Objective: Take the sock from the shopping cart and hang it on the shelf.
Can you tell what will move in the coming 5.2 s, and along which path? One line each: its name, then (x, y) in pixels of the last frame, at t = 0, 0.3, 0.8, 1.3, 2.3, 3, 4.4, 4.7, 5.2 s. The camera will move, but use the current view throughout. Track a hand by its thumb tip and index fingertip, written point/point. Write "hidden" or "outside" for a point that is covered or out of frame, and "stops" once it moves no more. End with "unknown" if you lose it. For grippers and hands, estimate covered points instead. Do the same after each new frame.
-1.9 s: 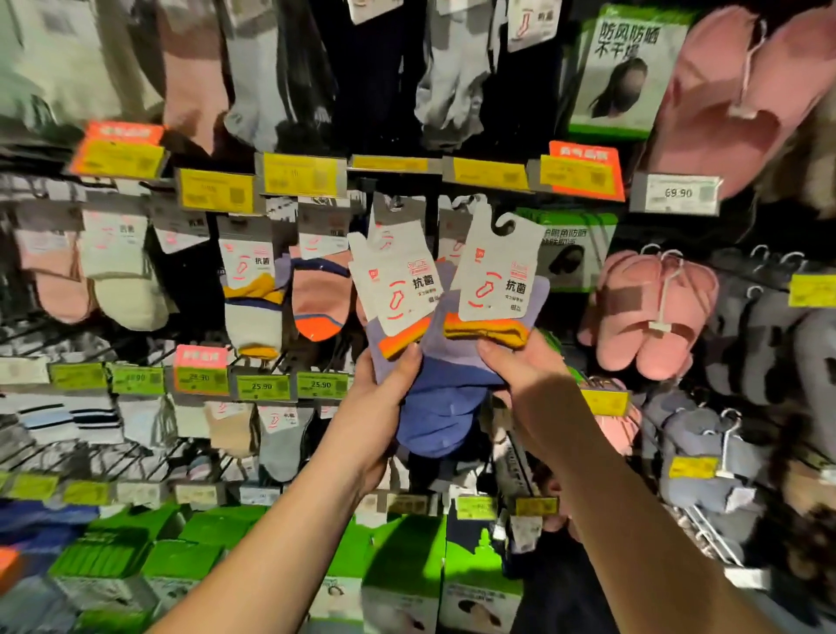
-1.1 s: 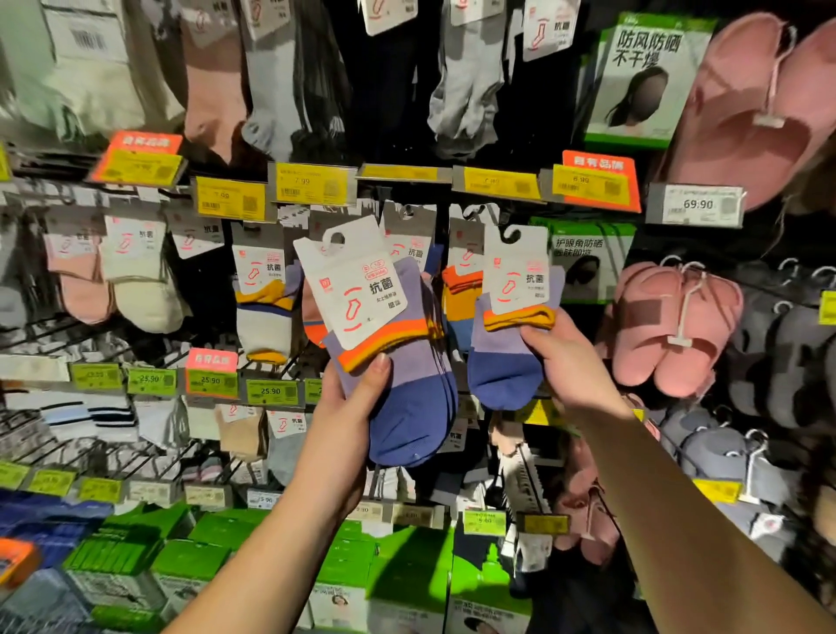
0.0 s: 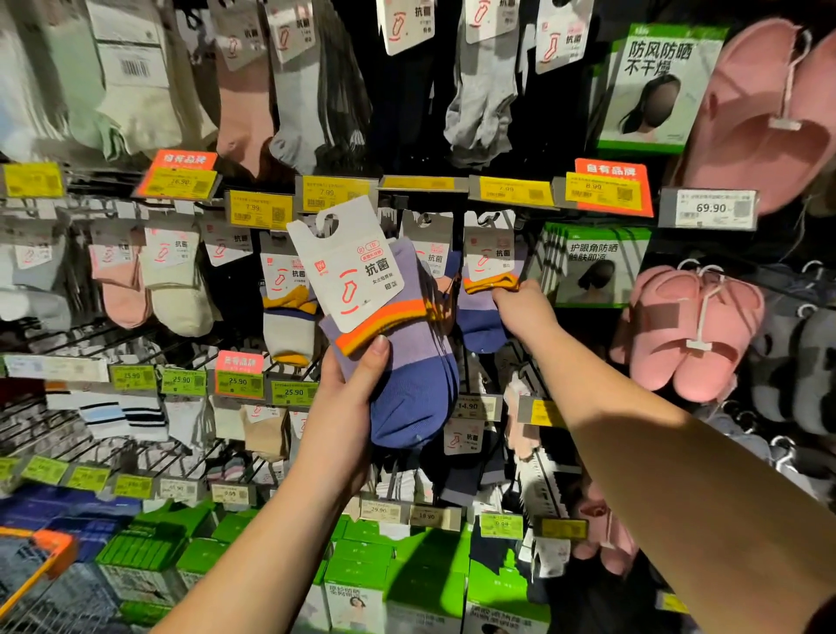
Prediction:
purple socks with orange cuff: (383, 324) (381, 328) (401, 339) (432, 345) (503, 289) (492, 285) (496, 274) (496, 274) hidden
purple socks with orange cuff: hidden hidden hidden (366, 329) (376, 329) (370, 328) (422, 349) (441, 359) (476, 340)
left hand: (394, 341)/(374, 321) (390, 343)/(371, 326) (411, 359)/(389, 329) (397, 345)/(381, 319) (361, 329)/(361, 324) (353, 326)/(353, 311) (430, 362)/(405, 329) (387, 334)/(400, 328) (411, 345)/(403, 325)
right hand: (499, 291)/(515, 293) (509, 301)/(525, 296) (425, 320)/(444, 317) (446, 326)/(437, 307) (515, 262)/(512, 257) (503, 263)/(520, 277) (439, 335)/(435, 326) (454, 339)/(446, 318) (499, 323)/(485, 299)

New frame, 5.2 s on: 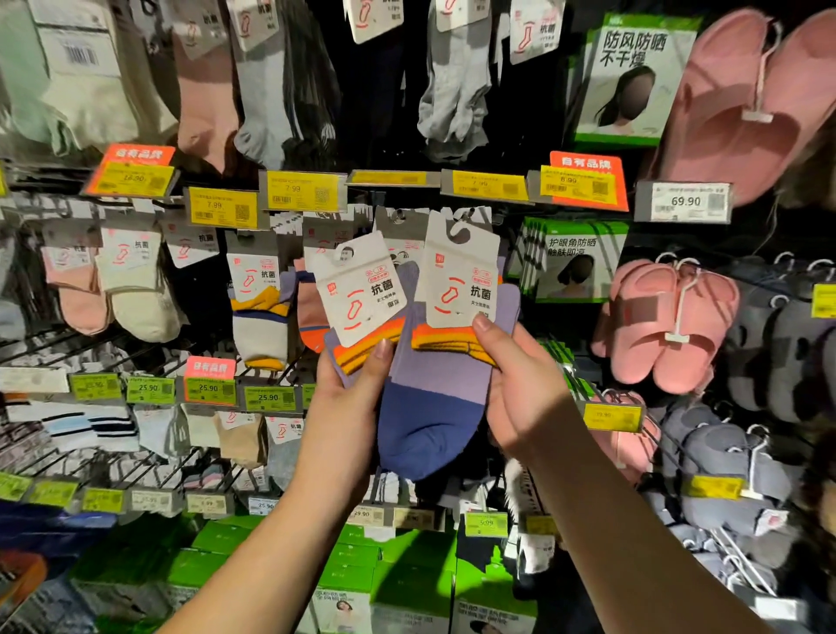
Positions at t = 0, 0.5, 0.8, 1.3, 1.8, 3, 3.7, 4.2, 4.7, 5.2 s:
purple socks with orange cuff: (447, 342) (500, 325) (491, 295) (480, 278) (477, 282) (478, 278) (478, 278) hidden hidden hidden
purple socks with orange cuff: (366, 333) (366, 322) (381, 317) (383, 312) (384, 311) (383, 330) (430, 345) (488, 309) (473, 281) (470, 285)
purple socks with orange cuff: hidden hidden hidden hidden hidden hidden (369, 323) (346, 321) (349, 315) (351, 313)
left hand: (382, 348)/(374, 328) (366, 327)/(343, 303) (377, 322)/(353, 301) (381, 315)/(353, 289) (391, 312)/(356, 290) (387, 341)/(365, 305) (381, 331)/(376, 312) (336, 320)/(325, 306) (339, 314)/(328, 296) (339, 312)/(330, 295)
right hand: (473, 324)/(459, 298) (514, 300)/(504, 286) (495, 264)/(492, 266) (487, 244)/(489, 244) (483, 256)/(478, 252) (509, 291)/(501, 306) (435, 327)/(434, 301) (497, 288)/(494, 271) (481, 256)/(480, 247) (477, 259)/(479, 262)

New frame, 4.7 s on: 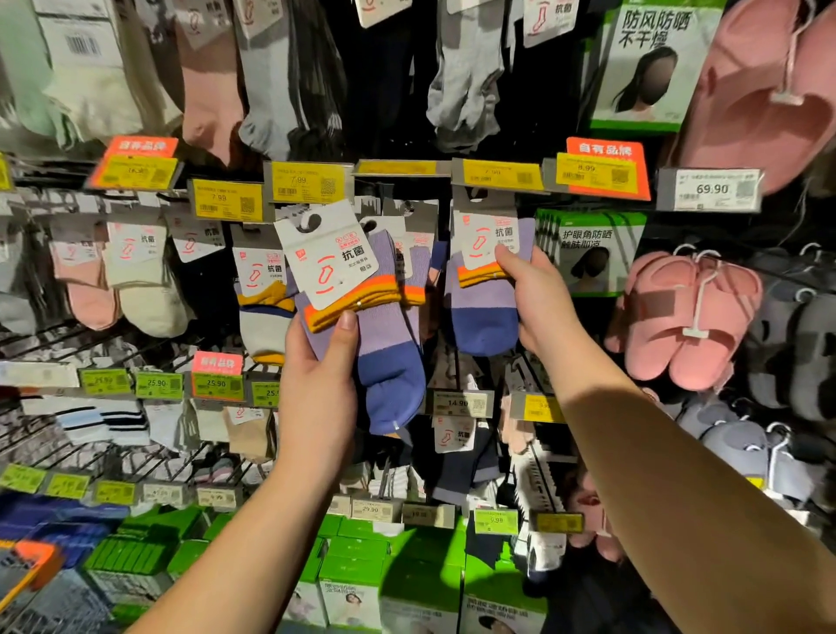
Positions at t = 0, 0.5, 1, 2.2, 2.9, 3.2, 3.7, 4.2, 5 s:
purple socks with orange cuff: (357, 311) (356, 307) (360, 303) (404, 347) (481, 310) (487, 279) (484, 285) (475, 271) (482, 254)
purple socks with orange cuff: hidden hidden hidden hidden (375, 324) (383, 318) (379, 316) (384, 313) (395, 314)
left hand: (347, 310)/(335, 291) (346, 308)/(337, 290) (353, 307)/(342, 286) (408, 348)/(378, 309) (345, 327)/(328, 300) (352, 321)/(341, 290) (347, 320)/(339, 290) (359, 315)/(345, 286) (368, 316)/(357, 288)
right hand: (493, 249)/(492, 239) (488, 252)/(490, 256) (482, 248)/(500, 260) (423, 313)/(423, 315) (499, 278)/(498, 268) (499, 239)/(499, 241) (498, 251)/(500, 257) (487, 248)/(498, 262) (495, 266)/(486, 288)

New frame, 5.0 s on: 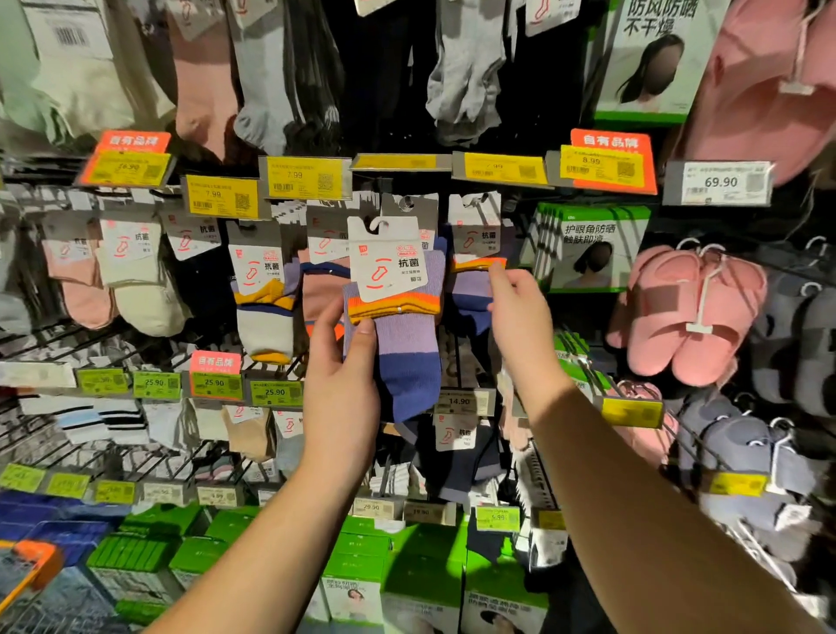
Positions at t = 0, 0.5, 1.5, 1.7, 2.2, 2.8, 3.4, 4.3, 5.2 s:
purple socks with orange cuff: (395, 314) (439, 332) (488, 274) (482, 274) (476, 266) (485, 264) hidden hidden hidden
purple socks with orange cuff: hidden (389, 303) (391, 307) (391, 306) (391, 305) (420, 323) (474, 282) (478, 278) (479, 272)
left hand: (367, 316)/(355, 287) (409, 342)/(397, 303) (371, 324)/(386, 313) (374, 321)/(386, 307) (373, 320)/(389, 306) (402, 335)/(420, 334) (458, 301)/(461, 300) (458, 300)/(462, 297) (463, 351)/(464, 350)
right hand: (497, 262)/(488, 285) (441, 313)/(442, 290) (497, 237)/(496, 238) (488, 234)/(501, 245) (493, 242)/(510, 262) (489, 318)/(474, 330) (496, 242)/(488, 254) (495, 236)/(493, 264) (510, 298)/(531, 321)

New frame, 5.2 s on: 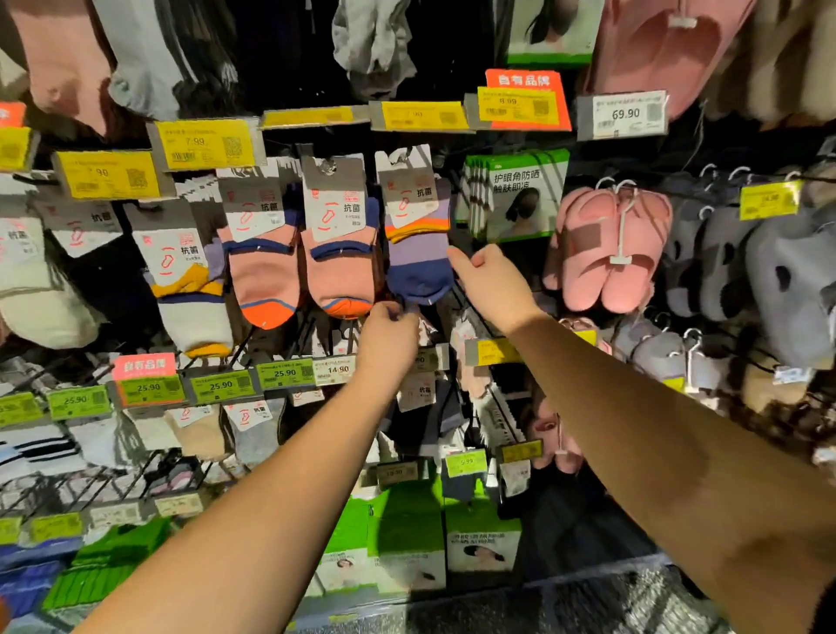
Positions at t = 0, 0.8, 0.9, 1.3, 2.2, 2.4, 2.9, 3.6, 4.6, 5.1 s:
white socks with card label: hidden outside outside outside outside outside outside (812, 500) (476, 363) (559, 266)
white socks with card label: hidden hidden hidden hidden hidden hidden hidden hidden (409, 341) (423, 311)
stack of white socks: hidden outside outside outside outside outside outside (757, 499) (423, 362) (436, 324)
left hand: (411, 311)/(412, 311) outside outside outside outside outside outside (775, 502)/(730, 482) (441, 358)/(424, 334) (434, 309)/(413, 299)
right hand: (450, 253)/(473, 273) outside outside outside outside outside outside (782, 513)/(771, 492) (483, 352)/(458, 325) (549, 269)/(531, 258)

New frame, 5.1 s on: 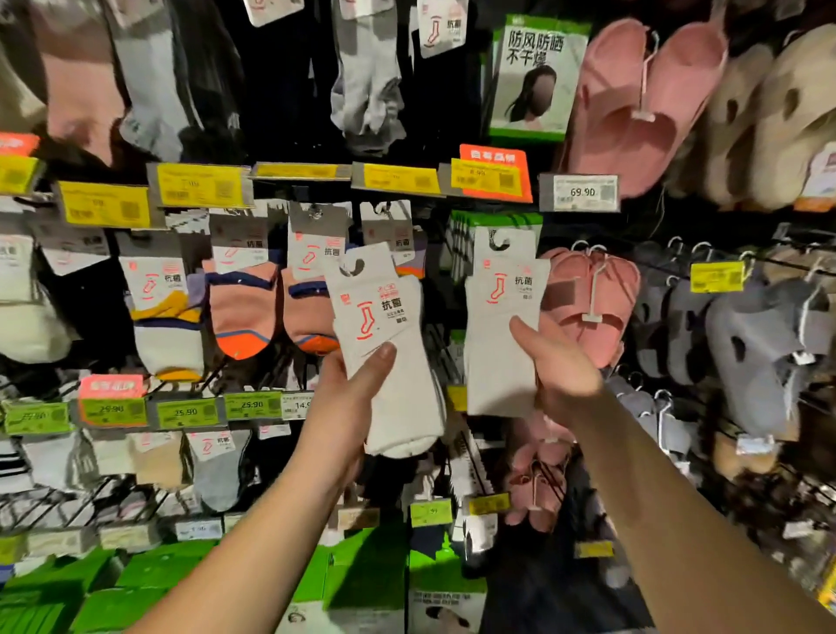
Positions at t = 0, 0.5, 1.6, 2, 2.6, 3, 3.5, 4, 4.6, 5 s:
white socks with card label: (503, 324) (493, 281) (458, 265) (454, 243) (454, 243) (454, 243) hidden hidden hidden hidden
white socks with card label: (387, 353) (400, 332) (397, 334) (399, 338) (415, 336) (429, 332) (477, 287) (482, 279) (460, 267) (455, 262)
stack of white socks: (398, 366) (410, 345) (403, 347) (404, 348) (374, 324) (375, 329) (375, 326) (388, 322) (397, 323) (394, 327)
left hand: (396, 353)/(380, 340) (400, 334)/(391, 310) (399, 336)/(389, 318) (411, 342)/(389, 325) (392, 313)/(386, 317) (401, 318)/(378, 309) (382, 322)/(365, 306) (394, 316)/(377, 299) (407, 311)/(388, 298) (404, 313)/(384, 300)
right hand: (509, 323)/(492, 311) (492, 273)/(480, 264) (466, 271)/(472, 284) (463, 311)/(454, 325) (428, 335)/(417, 331) (438, 332)/(423, 326) (486, 278)/(473, 279) (490, 271)/(478, 267) (468, 257)/(477, 279) (477, 281)/(482, 293)

